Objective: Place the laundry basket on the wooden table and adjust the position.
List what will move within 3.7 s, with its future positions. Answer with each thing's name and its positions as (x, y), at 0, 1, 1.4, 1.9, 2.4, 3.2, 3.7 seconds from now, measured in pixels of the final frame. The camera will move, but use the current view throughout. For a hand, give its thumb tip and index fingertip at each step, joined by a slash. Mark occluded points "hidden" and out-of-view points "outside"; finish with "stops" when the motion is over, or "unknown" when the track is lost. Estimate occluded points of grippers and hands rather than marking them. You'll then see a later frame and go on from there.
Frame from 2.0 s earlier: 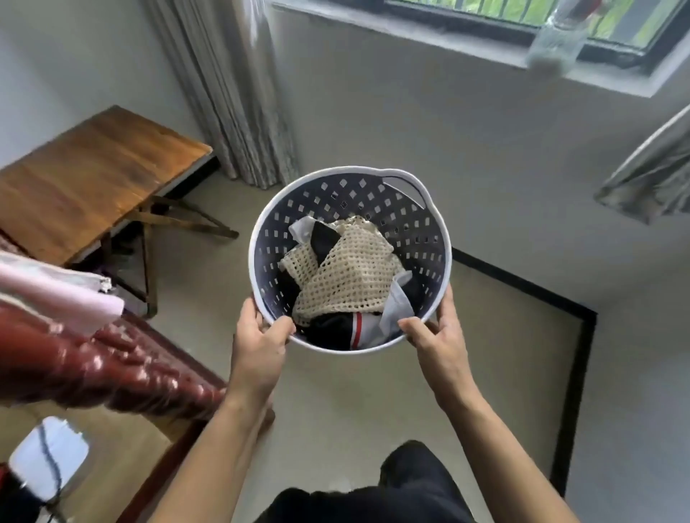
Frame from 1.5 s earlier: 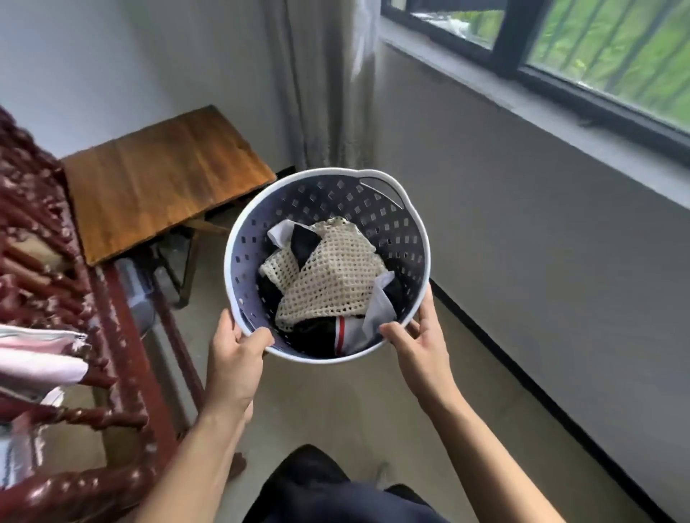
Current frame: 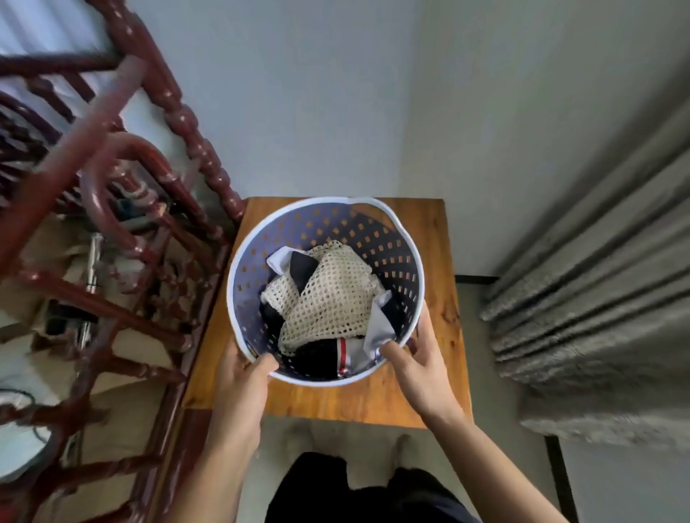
round perforated laundry basket with clothes: (326, 291) (298, 251) (298, 248) (282, 223) (261, 187) (256, 187) (254, 185)
left hand: (277, 357)/(273, 321) (253, 288)/(256, 265) (285, 295)/(279, 284) (270, 280)/(258, 280) (250, 232)/(235, 239) (249, 235)/(243, 241) (240, 233)/(235, 237)
right hand: (389, 347)/(398, 287) (321, 288)/(345, 262) (328, 274)/(361, 242) (301, 243)/(325, 253) (279, 212)/(301, 211) (281, 224)/(289, 222) (286, 212)/(289, 209)

